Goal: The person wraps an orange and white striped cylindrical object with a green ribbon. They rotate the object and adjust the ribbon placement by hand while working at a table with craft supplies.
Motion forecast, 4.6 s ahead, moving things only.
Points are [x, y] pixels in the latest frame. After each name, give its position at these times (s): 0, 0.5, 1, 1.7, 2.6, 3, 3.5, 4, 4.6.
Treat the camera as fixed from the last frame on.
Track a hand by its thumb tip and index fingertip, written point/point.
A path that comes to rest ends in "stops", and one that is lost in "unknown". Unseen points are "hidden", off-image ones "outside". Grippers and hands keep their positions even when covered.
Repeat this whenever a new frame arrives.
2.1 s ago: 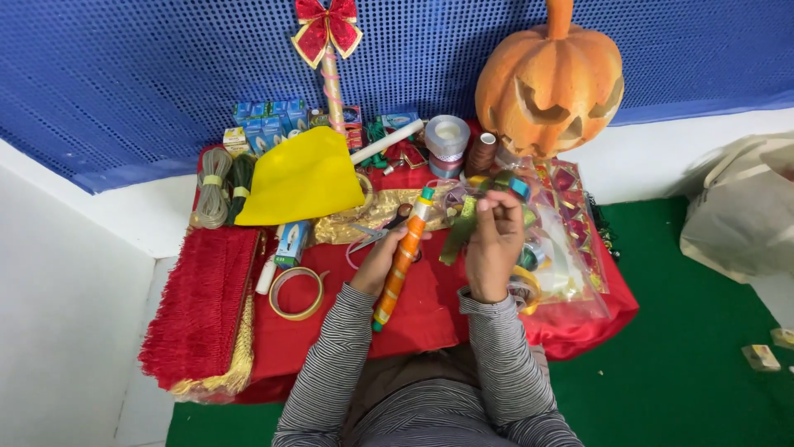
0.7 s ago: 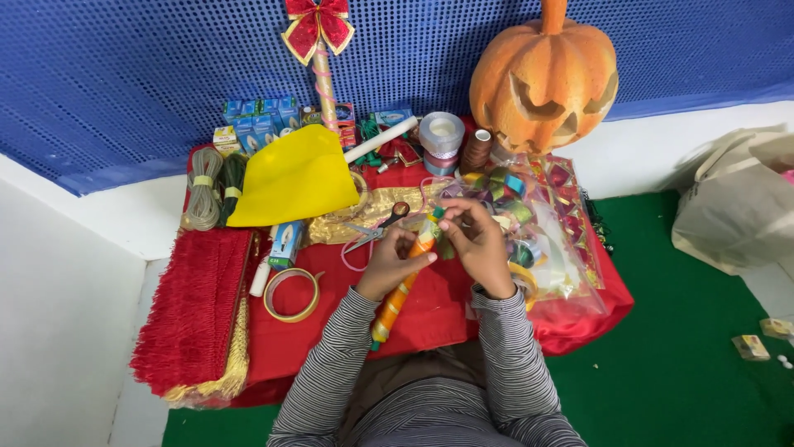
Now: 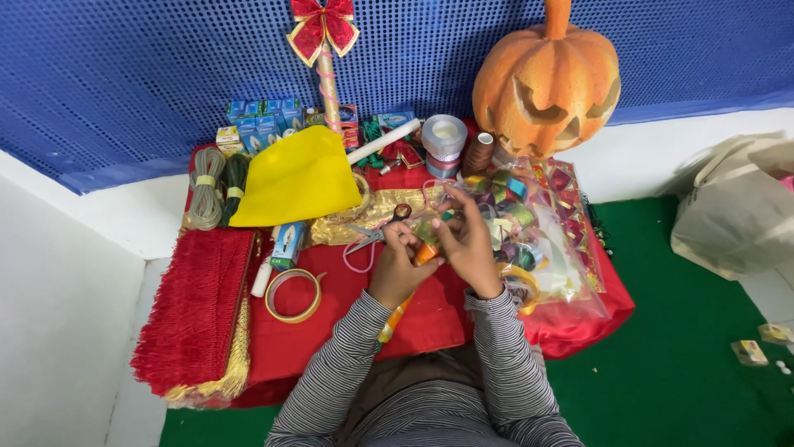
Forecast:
left hand: [441, 261]/[411, 232] [436, 257]/[418, 232] [431, 249]/[411, 227] [430, 247]/[412, 226] [432, 243]/[432, 233] [423, 241]/[431, 239] [425, 244]/[419, 225] [421, 237]/[424, 227] [424, 237]/[428, 233]
right hand: [437, 222]/[448, 185] [491, 210]/[489, 201] [440, 233]/[443, 215] [440, 231]/[450, 221] [442, 230]/[450, 221] [438, 229]/[436, 228] stops

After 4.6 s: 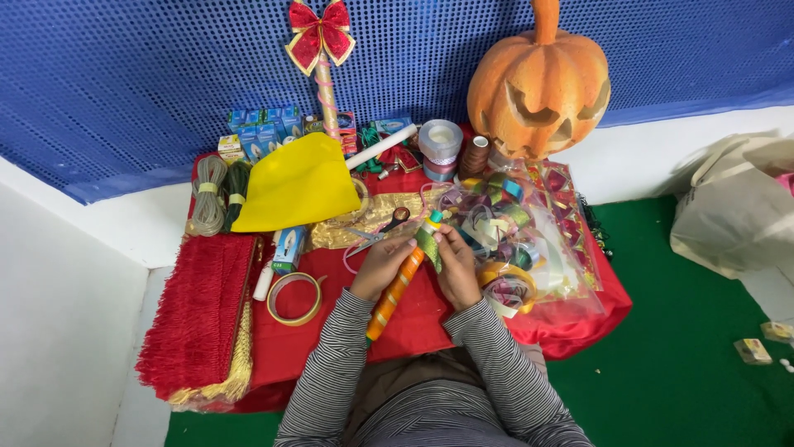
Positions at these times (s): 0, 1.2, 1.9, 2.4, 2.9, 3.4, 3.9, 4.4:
green ribbon: [428, 245] [399, 230] [401, 235] [399, 234] [391, 232] stops
left hand: [420, 240]/[424, 237] [395, 224]/[400, 239] [424, 244]/[416, 240] [422, 245]/[414, 232] [416, 236]/[410, 226] [411, 235]/[413, 230] [414, 234]/[406, 226] [414, 233]/[407, 227]
right hand: [438, 231]/[433, 228] [426, 232]/[420, 234] [426, 233]/[419, 233] [436, 231]/[422, 231] [440, 250]/[430, 241] [386, 322]/[376, 315] [450, 196]/[444, 184] [445, 200]/[452, 205]

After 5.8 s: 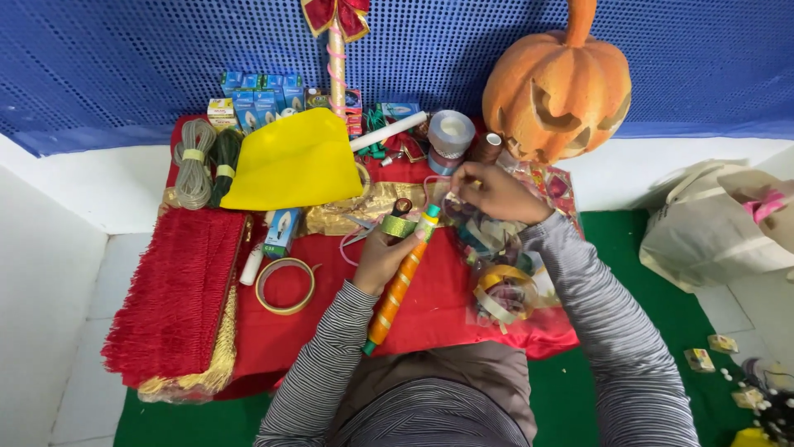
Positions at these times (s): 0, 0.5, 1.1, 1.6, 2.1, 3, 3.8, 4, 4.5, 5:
left hand: [424, 239]/[415, 226] [428, 239]/[419, 226] [429, 238]/[419, 227] [430, 239]/[421, 227] [426, 235]/[423, 234] [429, 238]/[420, 240] stops
right hand: [455, 188]/[448, 186] [427, 233]/[423, 227] [427, 229]/[421, 214] [431, 229]/[427, 182] [430, 231]/[427, 183] [427, 232]/[425, 226] [426, 233]/[427, 224] [425, 234]/[426, 225] [427, 234]/[420, 216] [422, 227]/[411, 208]

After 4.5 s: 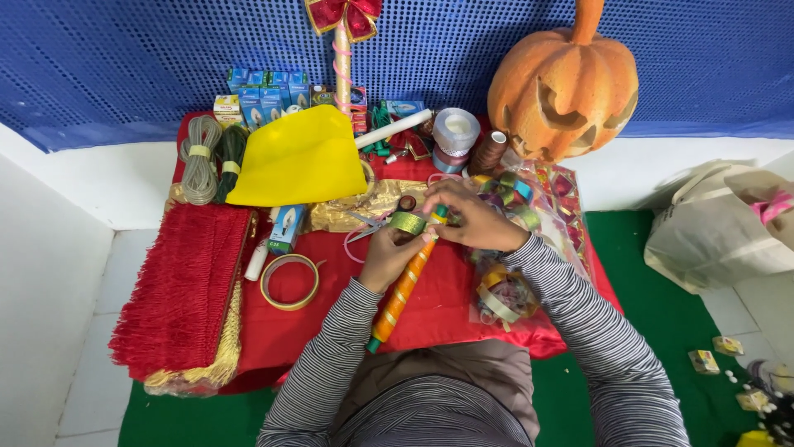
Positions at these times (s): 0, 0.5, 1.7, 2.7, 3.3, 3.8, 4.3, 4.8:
green ribbon: [408, 222] [409, 224] [407, 221] [407, 221] [408, 223] [413, 225] [413, 221] [434, 229]
left hand: [441, 234]/[429, 243] [441, 238]/[427, 239] [438, 234]/[428, 244] [436, 232]/[424, 240] [439, 234]/[426, 240] [432, 240]/[422, 233] [436, 238]/[420, 233] [421, 233]/[417, 215]
right hand: [430, 230]/[424, 213] [426, 224]/[415, 205] [423, 231]/[408, 197] [438, 229]/[433, 229] [434, 228]/[427, 218] [441, 234]/[416, 218] [425, 230]/[404, 183] [449, 235]/[435, 219]

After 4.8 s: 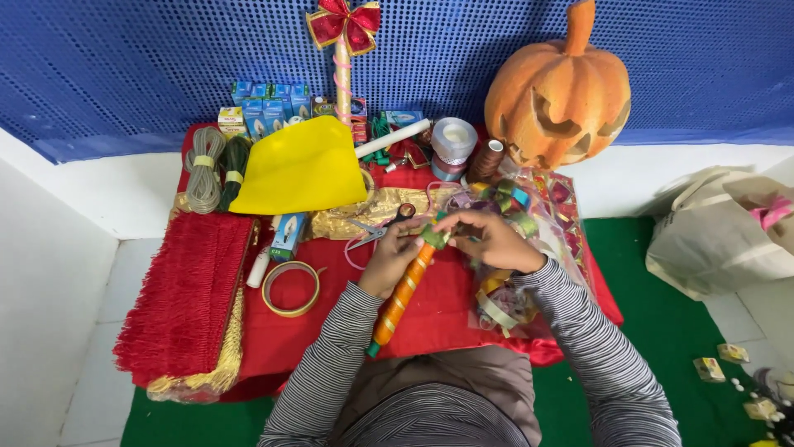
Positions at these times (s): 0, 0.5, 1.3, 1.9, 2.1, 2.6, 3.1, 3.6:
left hand: [421, 239]/[417, 222] [434, 251]/[420, 224] [427, 244]/[409, 219] [424, 244]/[414, 225] [425, 246]/[418, 224] [422, 248]/[419, 225] [426, 252]/[431, 232] [434, 262]/[425, 234]
right hand: [448, 241]/[435, 224] [452, 240]/[443, 234] [461, 243]/[451, 247] [461, 248]/[448, 251] [465, 248]/[452, 249] [460, 255]/[448, 251] [442, 252]/[445, 251] [442, 252]/[442, 250]

